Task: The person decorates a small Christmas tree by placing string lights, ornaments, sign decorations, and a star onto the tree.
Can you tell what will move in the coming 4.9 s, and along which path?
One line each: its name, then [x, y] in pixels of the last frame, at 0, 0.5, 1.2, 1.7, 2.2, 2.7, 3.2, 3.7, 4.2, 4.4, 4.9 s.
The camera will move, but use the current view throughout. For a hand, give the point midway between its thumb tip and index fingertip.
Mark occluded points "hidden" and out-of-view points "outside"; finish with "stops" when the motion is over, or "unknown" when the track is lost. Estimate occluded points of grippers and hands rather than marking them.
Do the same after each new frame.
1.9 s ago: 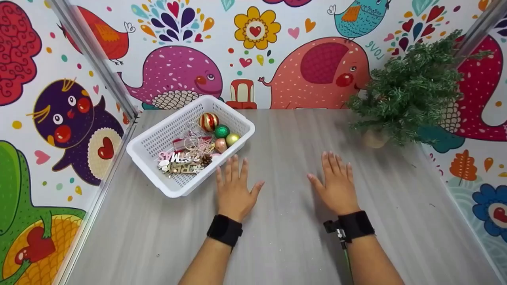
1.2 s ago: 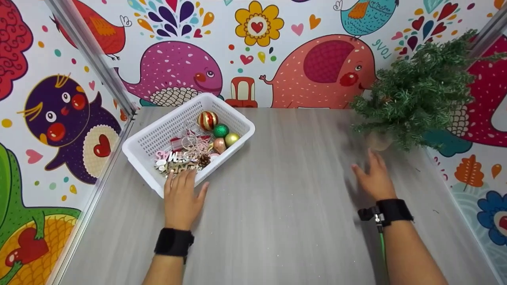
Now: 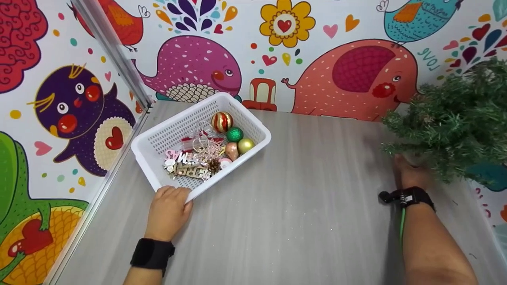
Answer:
white plastic basket of ornaments: [201, 146] [201, 146] [201, 152] [205, 165] [210, 173] [212, 178] [213, 180] [212, 180] [209, 180] [206, 180] [200, 180]
small green Christmas tree: [455, 123] [453, 125] [440, 139] [426, 148] [403, 157] [382, 163] [369, 168] [354, 172] [333, 172] [327, 173] [326, 173]
left hand: [189, 201] [189, 202] [204, 208] [234, 212] [254, 215] [260, 216] [263, 217] [262, 217] [255, 220] [251, 221] [246, 218]
right hand: [410, 161] [409, 162] [391, 178] [375, 187] [357, 200] [343, 210] [332, 212] [323, 222] [305, 218] stops

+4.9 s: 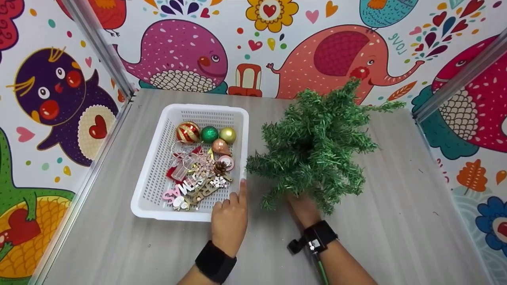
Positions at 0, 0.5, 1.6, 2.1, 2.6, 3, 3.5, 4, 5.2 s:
clear string lights: [181, 163] [181, 163] hidden hidden [193, 151] [196, 147] [221, 157] [283, 230] [295, 223]
left hand: [241, 194] [244, 179] [200, 163] [195, 164] [188, 156] [192, 147] [215, 157] [269, 226] [287, 237]
right hand: [293, 193] [295, 189] [288, 191] [289, 191] [289, 193] [290, 195] [301, 204] [284, 232] [283, 223]

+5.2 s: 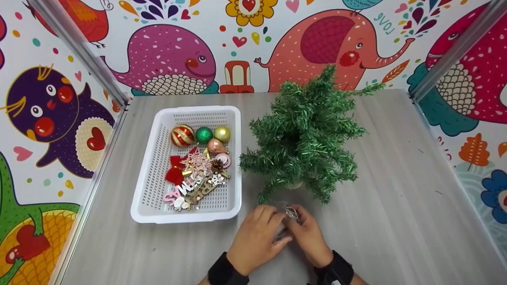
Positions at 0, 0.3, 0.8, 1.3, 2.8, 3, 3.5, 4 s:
clear string lights: [288, 215] [287, 214] [297, 214] [311, 217] [307, 211] [309, 213] [301, 223] [313, 226]
left hand: [286, 230] [281, 225] [266, 226] [233, 230] [161, 223] [139, 224] [116, 240] [155, 248]
right hand: [282, 216] [285, 217] [317, 213] [352, 207] [454, 211] [462, 217] [452, 225] [428, 208]

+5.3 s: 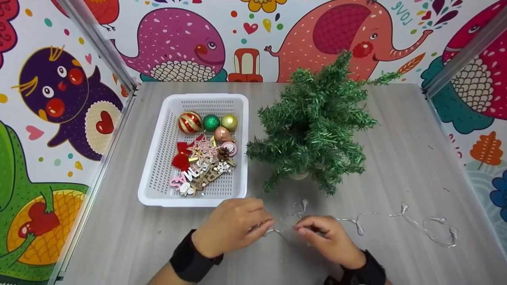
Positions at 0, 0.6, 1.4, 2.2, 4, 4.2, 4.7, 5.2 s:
clear string lights: [356, 220] [360, 222] [363, 220] [379, 215] [413, 196] [416, 197] [415, 192] [421, 169]
left hand: [272, 225] [250, 158] [262, 149] [270, 166] [264, 161] [263, 161] [266, 163] [294, 184]
right hand: [298, 235] [296, 209] [307, 196] [327, 196] outside [501, 197] [483, 165] [464, 143]

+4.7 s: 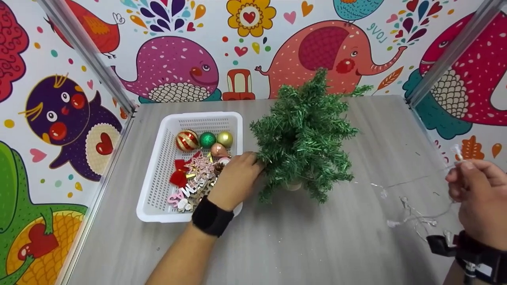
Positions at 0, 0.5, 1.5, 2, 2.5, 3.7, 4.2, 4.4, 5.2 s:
clear string lights: [400, 194] [404, 171] [397, 214] [404, 202] [420, 188] [431, 183] [409, 159] [395, 153] [308, 80]
left hand: [260, 174] [287, 192] [390, 185] [370, 183] [356, 176] [357, 171] [367, 180] [337, 174] [264, 77]
right hand: [460, 165] [438, 145] [388, 183] [402, 186] [447, 182] outside [465, 70] [428, 60] [314, 63]

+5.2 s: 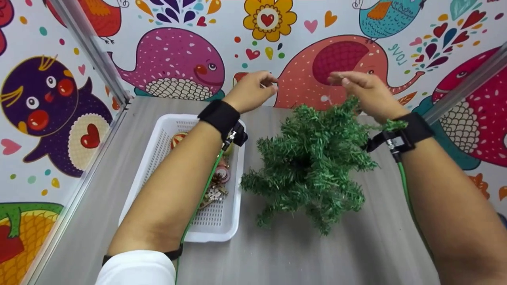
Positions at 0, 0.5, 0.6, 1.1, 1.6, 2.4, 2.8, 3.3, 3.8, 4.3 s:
clear string lights: [325, 99] [311, 89] [309, 91] [317, 104] [322, 105] [338, 104] [336, 110] [357, 119] [357, 97] [350, 90]
left hand: [278, 88] [306, 89] [308, 94] [304, 105] [294, 103] [279, 96] [272, 99] [279, 103] [282, 100] [277, 89]
right hand: [335, 81] [309, 93] [310, 94] [322, 110] [355, 122] [416, 132] [422, 137] [451, 139] [456, 99] [464, 67]

